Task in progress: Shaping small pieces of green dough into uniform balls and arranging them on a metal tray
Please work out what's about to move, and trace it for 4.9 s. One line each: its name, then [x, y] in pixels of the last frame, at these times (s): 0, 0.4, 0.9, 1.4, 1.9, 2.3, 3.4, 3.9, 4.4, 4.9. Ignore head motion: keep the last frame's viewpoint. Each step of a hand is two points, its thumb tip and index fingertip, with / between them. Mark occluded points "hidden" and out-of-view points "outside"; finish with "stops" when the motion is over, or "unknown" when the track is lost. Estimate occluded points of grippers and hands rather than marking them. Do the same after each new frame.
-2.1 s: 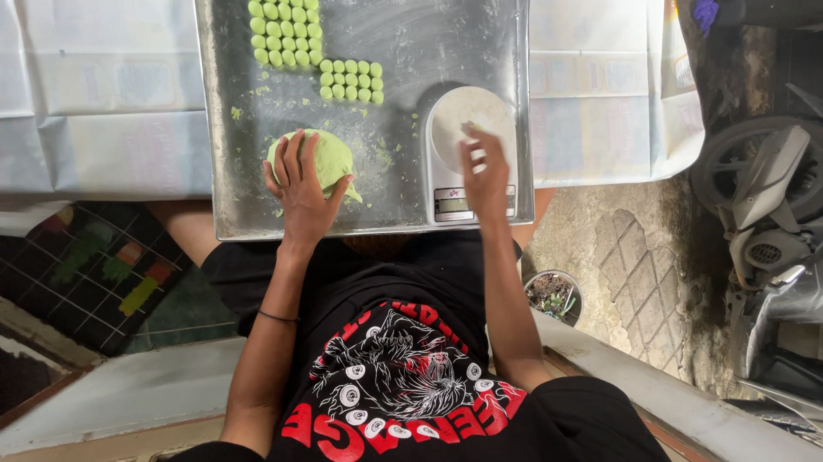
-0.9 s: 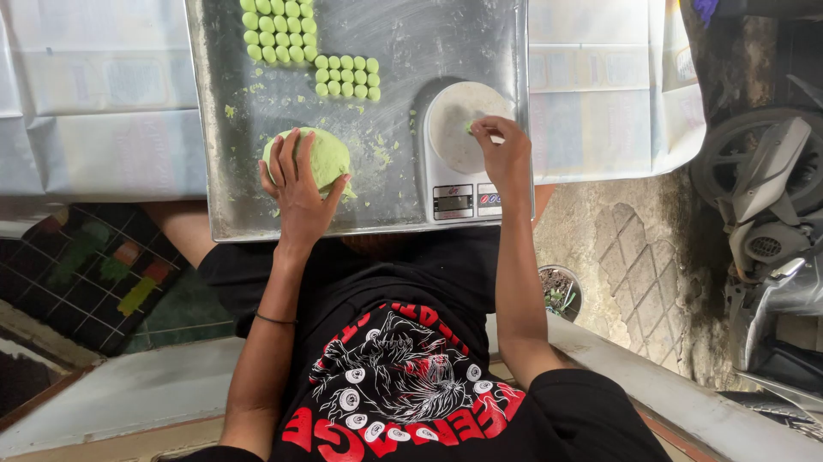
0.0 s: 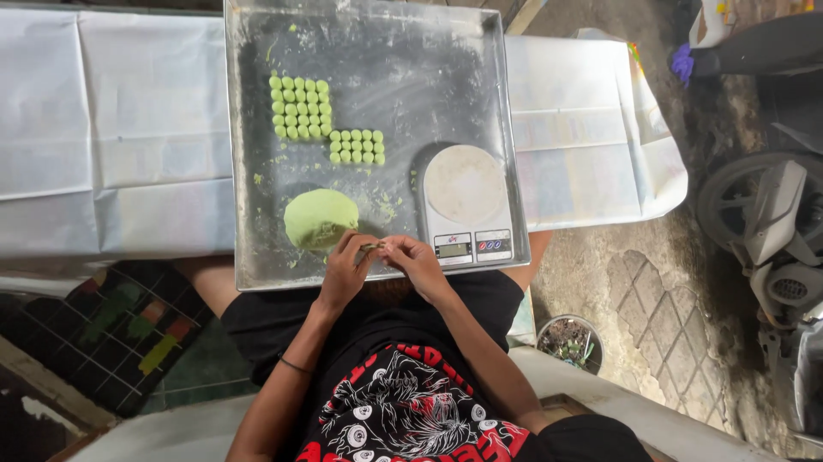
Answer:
small piece of green dough: [379, 245] [384, 243] [378, 245] [379, 250] [370, 232] [396, 213] [397, 230] [380, 238] [389, 239] [379, 239]
left hand: [380, 248]/[379, 242] [387, 253]/[385, 243] [379, 247]/[369, 246] [382, 253]/[378, 244] [365, 235]/[363, 235] [394, 278]/[388, 269] [385, 239]/[387, 232] [377, 236]/[374, 236] [383, 238]/[380, 230] [378, 238]/[374, 239]
right hand: [387, 243]/[381, 243] [389, 236]/[385, 240] [381, 247]/[378, 246] [380, 254]/[386, 250] [368, 241]/[373, 226] [402, 212]/[400, 212] [402, 222]/[402, 222] [386, 229]/[387, 229] [393, 227]/[393, 227] [386, 234]/[383, 233]

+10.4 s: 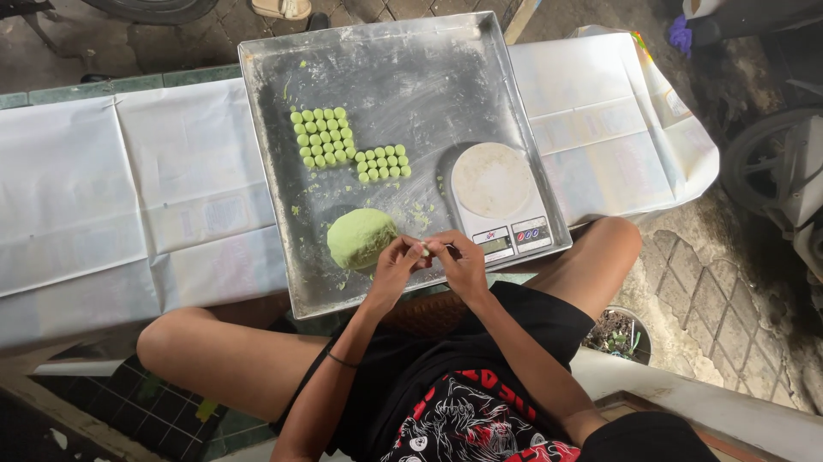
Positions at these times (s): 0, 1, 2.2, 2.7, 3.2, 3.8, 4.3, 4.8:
left hand: [421, 244]/[423, 250] [422, 242]/[423, 247] [356, 237]/[406, 214] [347, 255]/[391, 213] [376, 270]/[405, 231] [347, 249]/[391, 216] [360, 268]/[403, 230] [348, 243]/[402, 214]
right hand: [426, 243]/[428, 240] [429, 241]/[430, 241] [383, 321]/[373, 250] [388, 298]/[390, 234] [387, 294]/[392, 234] [385, 295]/[389, 233] [370, 324]/[366, 259] [371, 324]/[364, 256]

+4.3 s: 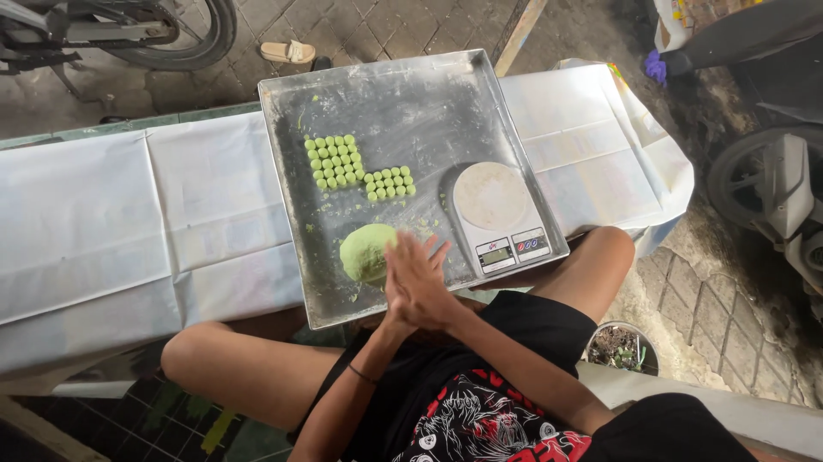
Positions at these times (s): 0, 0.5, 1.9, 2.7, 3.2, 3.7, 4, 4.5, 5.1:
left hand: [372, 271]/[410, 237] [359, 250]/[408, 223] [372, 231]/[416, 219] [349, 241]/[401, 219] [343, 247]/[389, 218] [335, 243]/[385, 212] [344, 243]/[393, 216] [354, 236]/[399, 220] [354, 248]/[404, 225]
right hand: [381, 325]/[376, 264] [383, 324]/[375, 262] [376, 325]/[366, 262] [378, 308]/[371, 249] [380, 294]/[382, 239] [380, 278]/[383, 227] [381, 278]/[389, 225] [373, 300]/[371, 242] [389, 287]/[392, 233]

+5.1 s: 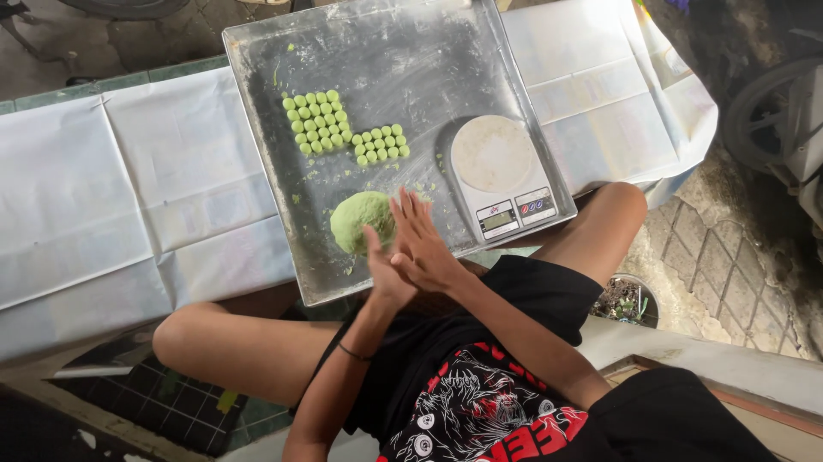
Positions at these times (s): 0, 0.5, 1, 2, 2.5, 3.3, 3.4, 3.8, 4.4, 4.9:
small piece of green dough: hidden hidden hidden hidden hidden hidden hidden [405, 207] [483, 169] [491, 160]
left hand: [347, 226]/[399, 197] [346, 218]/[392, 198] [344, 218]/[394, 196] [359, 205]/[353, 191] [367, 207]/[358, 191] [383, 210]/[370, 192] stops
right hand: [387, 265]/[387, 206] [378, 284]/[367, 220] [376, 273]/[367, 224] [361, 176]/[364, 163] [363, 174]/[369, 172] [389, 212]/[388, 202] [390, 210]/[390, 202] [405, 210]/[404, 204] [492, 164]/[487, 160] [446, 191]/[442, 182]

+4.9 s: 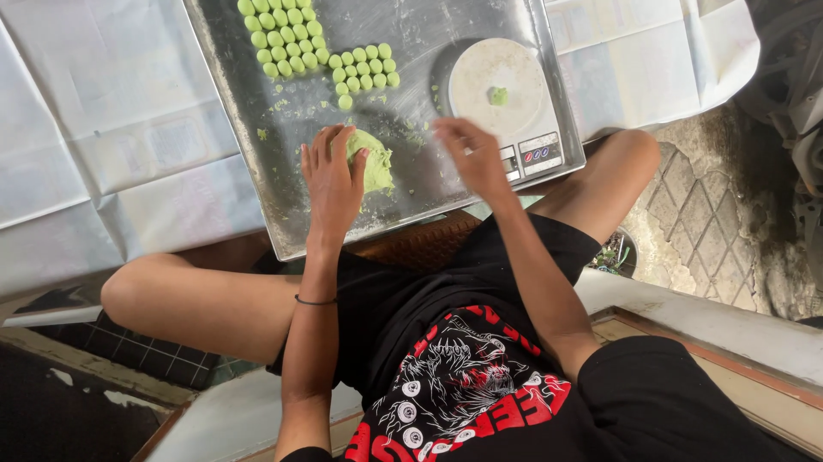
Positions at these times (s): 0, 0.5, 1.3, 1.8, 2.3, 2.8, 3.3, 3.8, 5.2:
small piece of green dough: [498, 96] [498, 96] [498, 99] [509, 85] [502, 96] [501, 96] [501, 96] [499, 99] [403, 167]
left hand: [365, 150]/[353, 129] [368, 151]/[355, 130] [363, 153]/[356, 132] [364, 153]/[357, 133] [364, 154]/[357, 132] [367, 151]/[354, 128] [368, 151]/[355, 129] [366, 152]/[353, 130] [400, 168]/[389, 150]
right hand: [443, 133]/[439, 121] [391, 168]/[390, 160] [502, 96]/[503, 98] [502, 97]/[513, 76] [506, 102]/[516, 85] [425, 141]/[424, 127] [398, 161]/[397, 162] [488, 102]/[497, 85] [411, 158]/[411, 157]

